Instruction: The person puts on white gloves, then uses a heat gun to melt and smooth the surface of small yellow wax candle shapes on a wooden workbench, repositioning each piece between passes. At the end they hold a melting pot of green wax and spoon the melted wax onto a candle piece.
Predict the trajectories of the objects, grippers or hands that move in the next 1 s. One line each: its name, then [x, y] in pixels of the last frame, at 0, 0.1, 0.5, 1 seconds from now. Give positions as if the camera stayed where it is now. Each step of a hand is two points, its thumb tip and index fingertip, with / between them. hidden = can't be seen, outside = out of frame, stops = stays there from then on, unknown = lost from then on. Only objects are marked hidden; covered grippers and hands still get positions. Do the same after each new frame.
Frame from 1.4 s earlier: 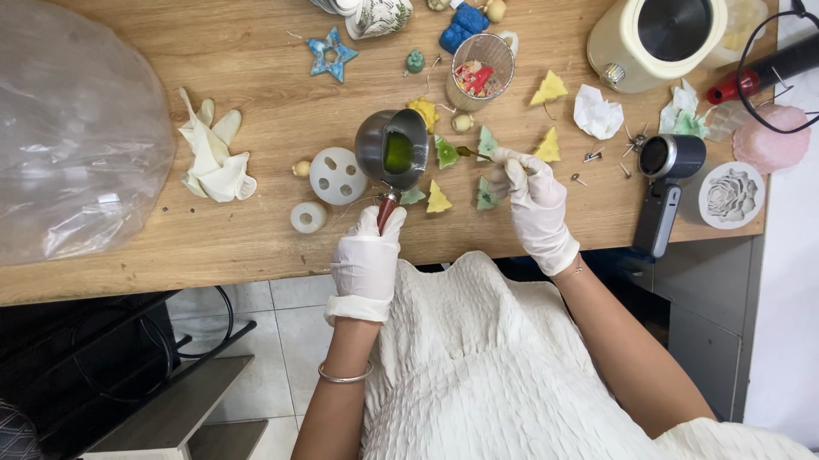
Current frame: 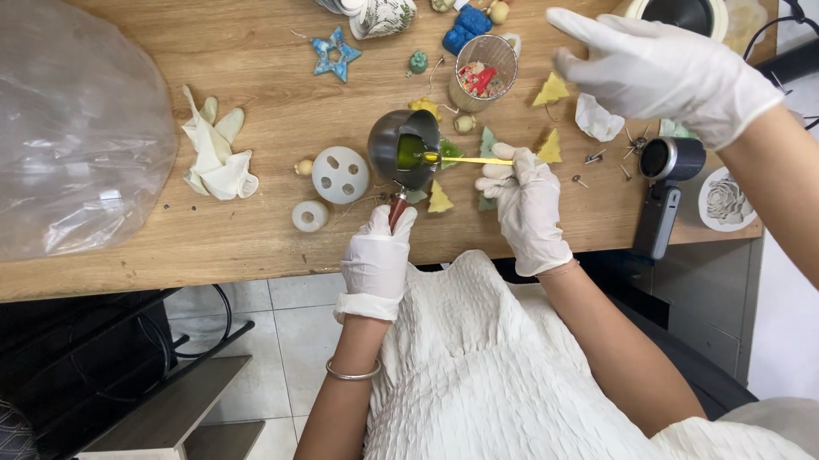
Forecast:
small gold spoon: [468, 160] [476, 156] [481, 142] [474, 144]
right hand: [526, 151]/[500, 150] [536, 149]/[510, 148] [530, 137]/[507, 135] [504, 144]/[489, 139]

